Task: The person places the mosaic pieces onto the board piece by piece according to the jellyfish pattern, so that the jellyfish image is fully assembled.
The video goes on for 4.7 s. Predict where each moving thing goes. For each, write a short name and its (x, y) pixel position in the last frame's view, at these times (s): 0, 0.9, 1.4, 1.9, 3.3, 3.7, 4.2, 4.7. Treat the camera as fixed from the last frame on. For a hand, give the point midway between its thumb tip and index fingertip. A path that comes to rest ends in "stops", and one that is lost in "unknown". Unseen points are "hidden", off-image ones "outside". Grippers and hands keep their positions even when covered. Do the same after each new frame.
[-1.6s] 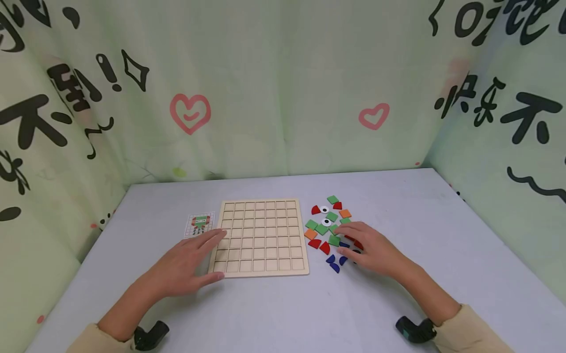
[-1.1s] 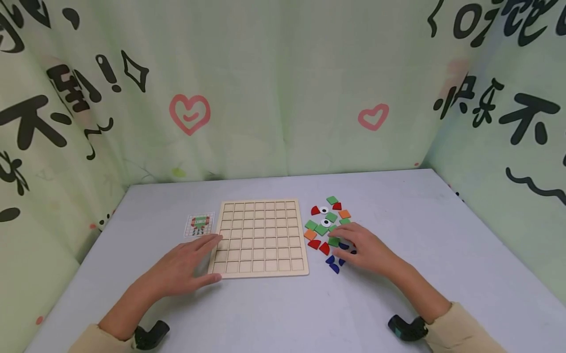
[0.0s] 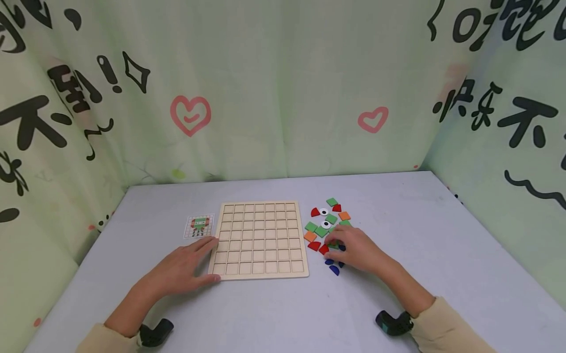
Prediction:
red quarter-circle piece: (324, 249) (323, 246) (318, 239) (305, 232) (286, 218) (280, 216) stops
right hand: (330, 250) (330, 248) (325, 241) (313, 234) (294, 218) (290, 215) (287, 216) (300, 218)

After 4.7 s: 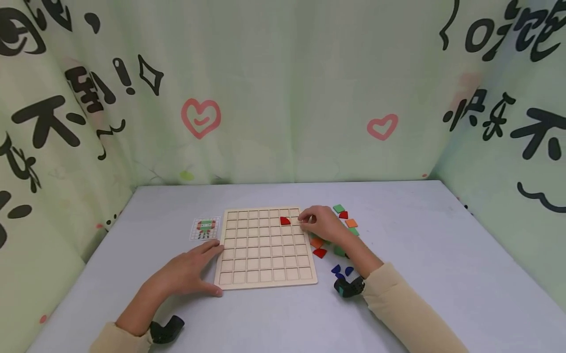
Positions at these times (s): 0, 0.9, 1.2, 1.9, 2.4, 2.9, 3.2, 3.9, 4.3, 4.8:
green square piece: (327, 238) (327, 238) (327, 238) (328, 239) (327, 238) (324, 237) (315, 231) (293, 225) (288, 223) (284, 222)
right hand: (307, 223) (337, 233) (338, 233) (332, 238) (332, 238) (331, 236) (322, 231) (301, 225) (296, 223) (293, 221)

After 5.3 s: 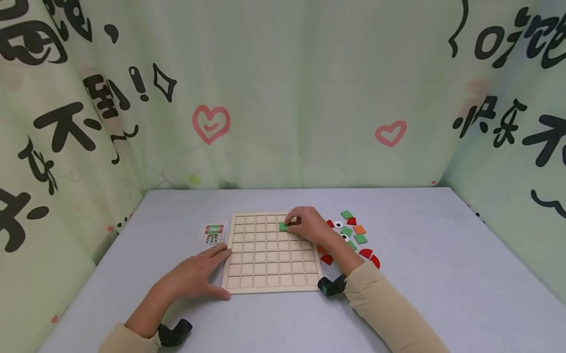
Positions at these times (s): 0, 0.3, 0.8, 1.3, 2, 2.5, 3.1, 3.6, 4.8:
right hand: (293, 226) (292, 226) (293, 225) (314, 227) (329, 235) (329, 237) (330, 234) (328, 235) (324, 231)

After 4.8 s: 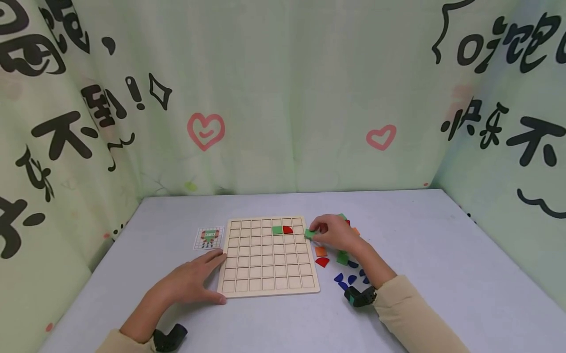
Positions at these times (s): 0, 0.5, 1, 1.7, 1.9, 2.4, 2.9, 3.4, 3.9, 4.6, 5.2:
green square piece: (310, 234) (300, 232) (291, 231) (283, 232) (280, 231) (273, 230) (265, 231) stops
right hand: (318, 234) (309, 232) (300, 231) (292, 230) (290, 229) (283, 228) (276, 230) (280, 229) (297, 230) (334, 233) (349, 234)

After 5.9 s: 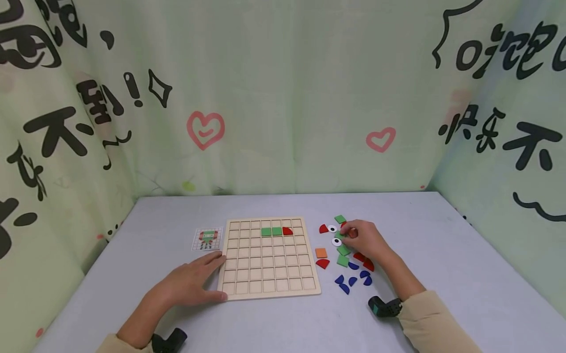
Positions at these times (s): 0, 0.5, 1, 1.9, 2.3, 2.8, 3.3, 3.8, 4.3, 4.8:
green square piece: (340, 234) (332, 234) (316, 232) (296, 232) (292, 232) (284, 231) (275, 232) (270, 231) (265, 231) (259, 232)
right hand: (347, 236) (339, 234) (325, 231) (304, 231) (300, 230) (293, 230) (285, 231) (280, 230) (275, 230) (270, 230)

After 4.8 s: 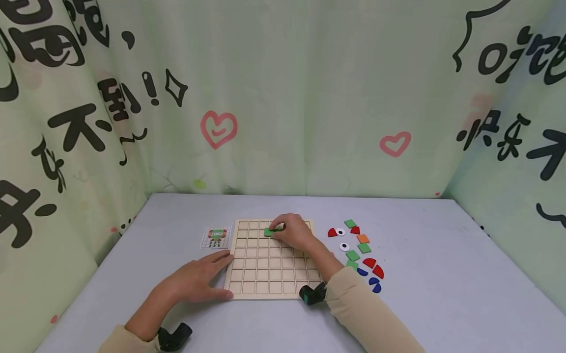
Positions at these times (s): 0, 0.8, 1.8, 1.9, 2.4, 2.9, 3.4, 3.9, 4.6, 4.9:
red quarter-circle piece: (333, 232) (333, 232) (333, 232) (333, 232) (332, 232) (332, 232) (331, 232) (327, 232) (303, 233) (295, 234)
right hand: (279, 232) (273, 233) (284, 229) (288, 229) (306, 230) (326, 231) (337, 231) (334, 230) (311, 231) (303, 232)

